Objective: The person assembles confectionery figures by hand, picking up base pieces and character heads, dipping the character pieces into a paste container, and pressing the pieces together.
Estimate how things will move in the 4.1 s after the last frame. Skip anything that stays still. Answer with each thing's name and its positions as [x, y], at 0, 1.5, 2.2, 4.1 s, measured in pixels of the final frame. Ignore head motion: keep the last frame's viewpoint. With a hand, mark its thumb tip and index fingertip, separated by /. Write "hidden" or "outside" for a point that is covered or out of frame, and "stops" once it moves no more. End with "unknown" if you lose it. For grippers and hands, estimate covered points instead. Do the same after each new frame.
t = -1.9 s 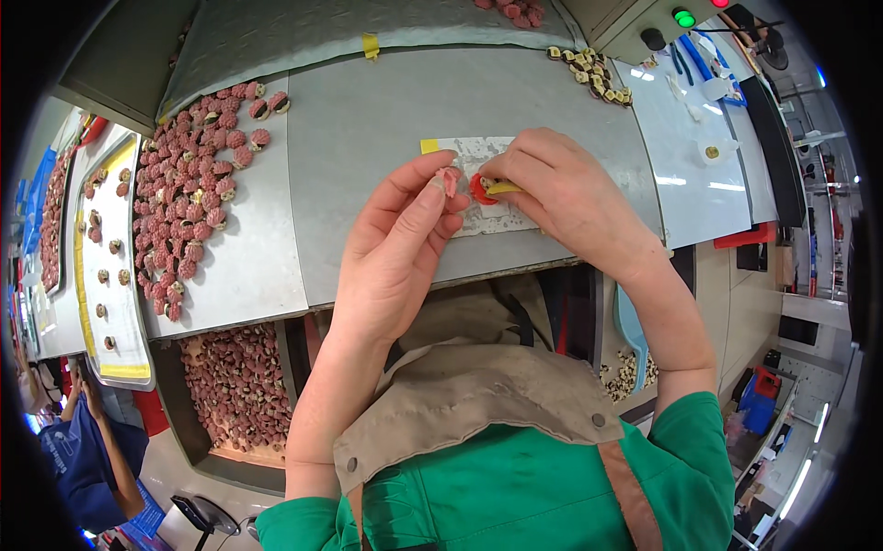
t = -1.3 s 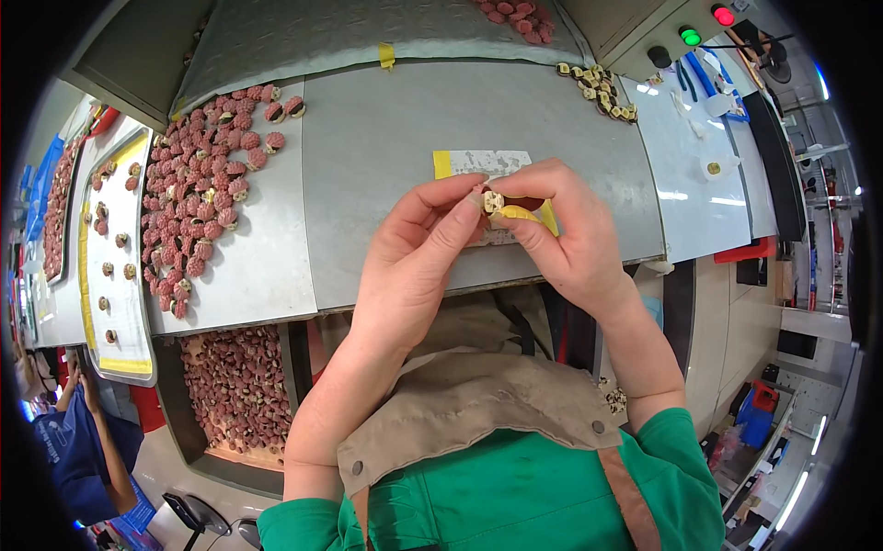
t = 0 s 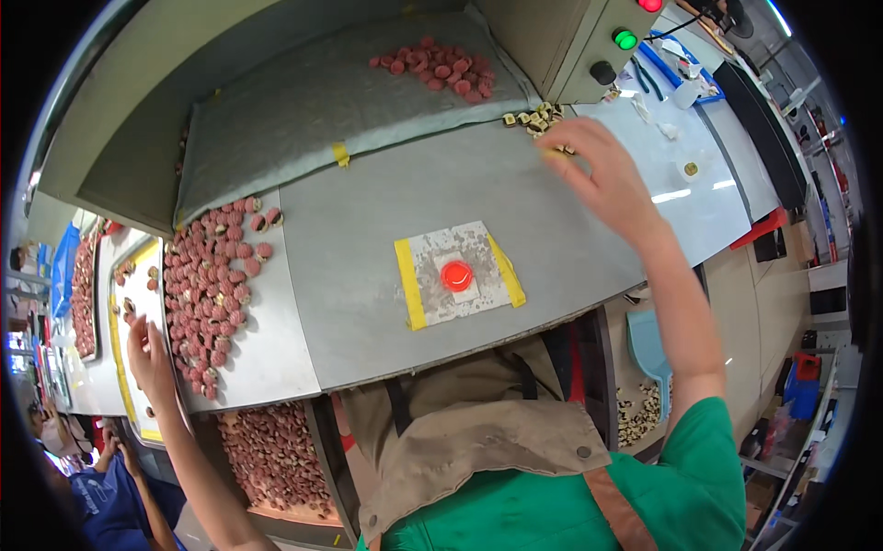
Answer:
pink raspberry-shaped cap: hidden [403, 280] [399, 284] [445, 304]
cream and brown character head: hidden [518, 215] [443, 283] [449, 312]
left hand: [149, 325]/[144, 314] [377, 283]/[398, 253] [378, 294]/[390, 259] [456, 327]/[426, 265]
right hand: [552, 165]/[547, 147] [531, 224]/[528, 206] [464, 289]/[445, 271] [448, 327]/[444, 297]

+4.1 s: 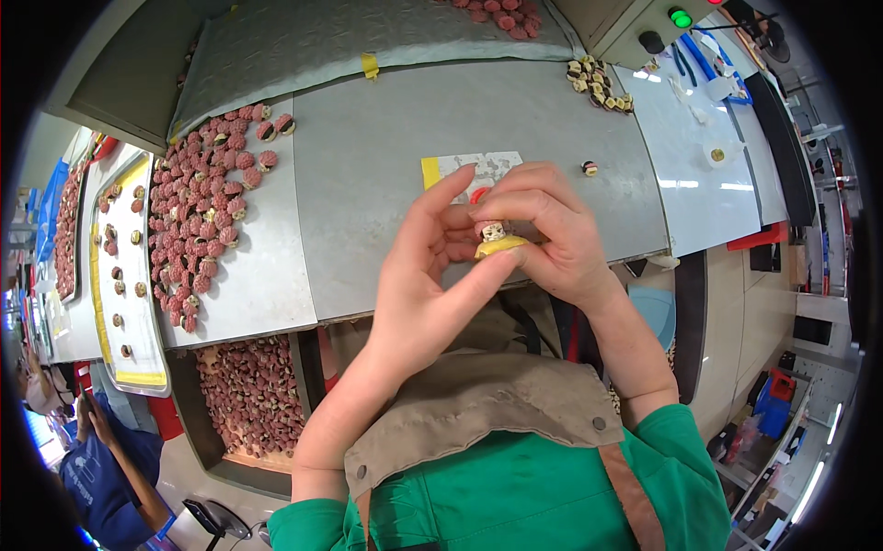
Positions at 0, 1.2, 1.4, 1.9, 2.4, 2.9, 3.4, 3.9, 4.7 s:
pink raspberry-shaped cap: hidden hidden hidden hidden [449, 163] [446, 207] [438, 209] [456, 213] [480, 242]
cream and brown character head: [589, 168] [590, 169] [588, 170] [572, 176] [572, 176] [558, 187] [494, 201] [495, 204] [499, 246]
left hand: [502, 249]/[470, 177] [255, 85]/[250, 65] outside [444, 8]/outside [443, 153]/[455, 139] [416, 209]/[440, 179] [416, 212]/[436, 187] [433, 220]/[452, 194] [492, 261]/[441, 177]
right hand: [488, 250]/[488, 215] [604, 174]/[610, 156] [604, 178]/[612, 158] [596, 195]/[599, 165] [589, 191]/[590, 166] [571, 199]/[559, 178] [504, 211]/[490, 193] [487, 223]/[481, 193] [474, 259]/[474, 228]

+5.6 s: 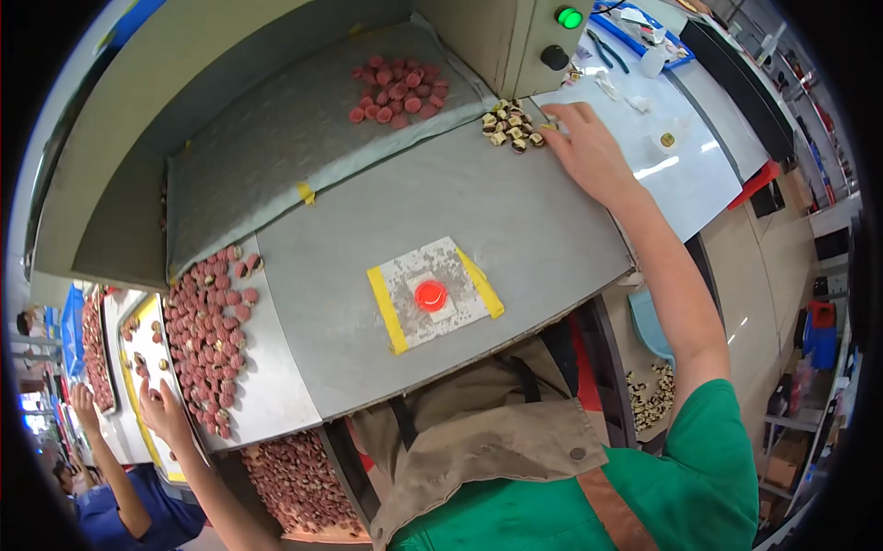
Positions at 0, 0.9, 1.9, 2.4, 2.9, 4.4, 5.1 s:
pink raspberry-shaped cap: hidden [346, 130] [369, 329] [364, 331] [362, 333] [370, 338] [392, 341]
cream and brown character head: hidden [490, 173] [472, 251] [460, 262] [409, 311] [377, 342] [396, 347]
left hand: [156, 381]/[143, 377] [349, 141]/[338, 130] [344, 334]/[367, 303] [343, 339]/[356, 304] [340, 344]/[351, 309] [360, 352]/[365, 317] [402, 358]/[367, 311]
right hand: [545, 133]/[545, 111] [506, 182]/[501, 163] [491, 253]/[473, 238] [479, 266]/[464, 251] [438, 311]/[409, 305] [390, 352]/[377, 328] [408, 345]/[386, 336]

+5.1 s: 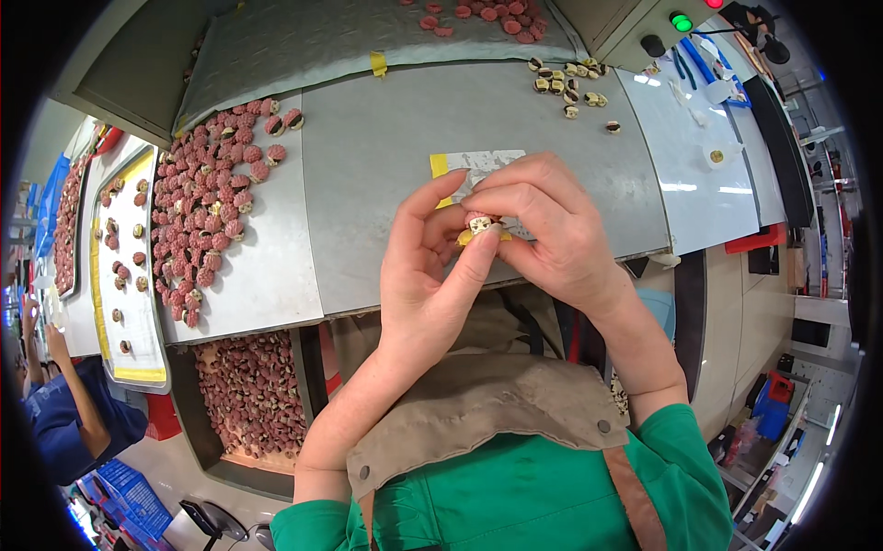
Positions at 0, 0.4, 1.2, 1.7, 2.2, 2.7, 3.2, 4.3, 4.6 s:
pink raspberry-shaped cap: [443, 30] [443, 30] [433, 109] [424, 192] [436, 199] [440, 198] [439, 194] [480, 213] [482, 220]
cream and brown character head: [613, 127] [613, 127] [575, 155] [573, 165] [588, 164] [572, 170] [494, 201] [489, 220] [487, 228]
left hand: [486, 238]/[456, 177] [133, 240]/[131, 230] [453, 22]/[447, 10] [435, 179]/[446, 153] [412, 197]/[433, 168] [403, 203]/[424, 169] [411, 203]/[424, 171] [464, 221]/[451, 172] [497, 238]/[455, 169]
right hand: [486, 230]/[481, 204] [637, 139]/[640, 111] [608, 152]/[606, 145] [598, 169]/[591, 151] [593, 174]/[594, 150] [578, 179]/[569, 160] [503, 211]/[486, 190] [480, 235]/[480, 198] [488, 234]/[484, 209]

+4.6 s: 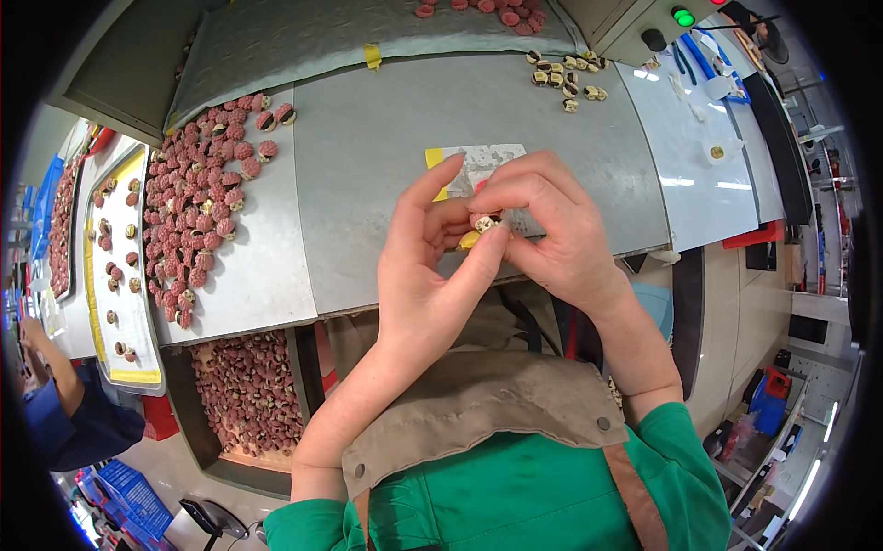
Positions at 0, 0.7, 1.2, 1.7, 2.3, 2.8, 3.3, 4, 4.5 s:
pink raspberry-shaped cap: [424, 11] [424, 11] [424, 11] [425, 132] [453, 207] [439, 198] [448, 197] [468, 212] hidden
cream and brown character head: [570, 105] [570, 105] [551, 148] [551, 146] [492, 196] [493, 192] [458, 201] [475, 220] hidden
left hand: [496, 236]/[452, 164] [130, 234]/[125, 224] [380, 33]/[377, 6] [460, 121]/[453, 98] [460, 224]/[455, 184] [426, 202]/[432, 173] [433, 205]/[444, 177] [479, 232]/[426, 153] [181, 219]/[174, 198]
right hand: [487, 231]/[483, 206] [596, 130]/[593, 95] [572, 153]/[585, 132] [579, 154]/[574, 130] [516, 199]/[505, 177] [515, 202]/[503, 178] [472, 213]/[467, 185] [475, 231]/[470, 200] [563, 159]/[562, 120]

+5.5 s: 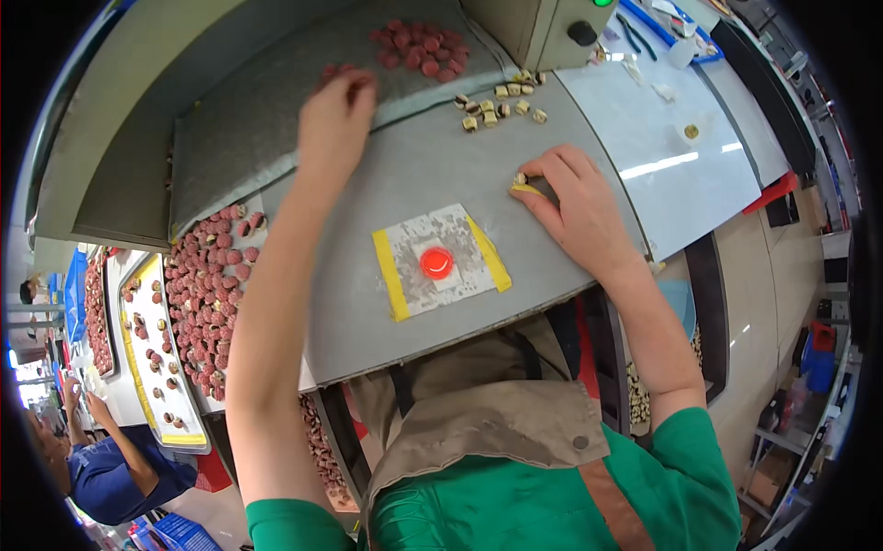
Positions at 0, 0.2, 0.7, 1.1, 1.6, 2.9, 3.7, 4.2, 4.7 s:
pink raspberry-shaped cap: hidden [354, 208] [369, 288] [366, 293] [364, 299] [413, 303] hidden hidden hidden
cream and brown character head: [520, 179] [522, 184] [485, 215] [418, 275] [424, 275] [421, 307] hidden hidden hidden
cream and brown character head: hidden hidden hidden hidden hidden hidden hidden [529, 204] [491, 204]
left hand: [373, 89]/[370, 82] [346, 205]/[357, 176] [346, 297]/[365, 260] [344, 301]/[354, 263] [339, 307]/[356, 272] [417, 320]/[377, 262] [153, 355]/[148, 346] [358, 114]/[356, 89] [369, 121]/[367, 111]
right hand: [528, 190]/[532, 170] [535, 195]/[535, 173] [498, 224]/[491, 206] [444, 280]/[421, 266] [448, 280]/[427, 266] [421, 314]/[409, 296] [508, 133]/[499, 114] [538, 209]/[517, 191] [507, 218]/[482, 191]

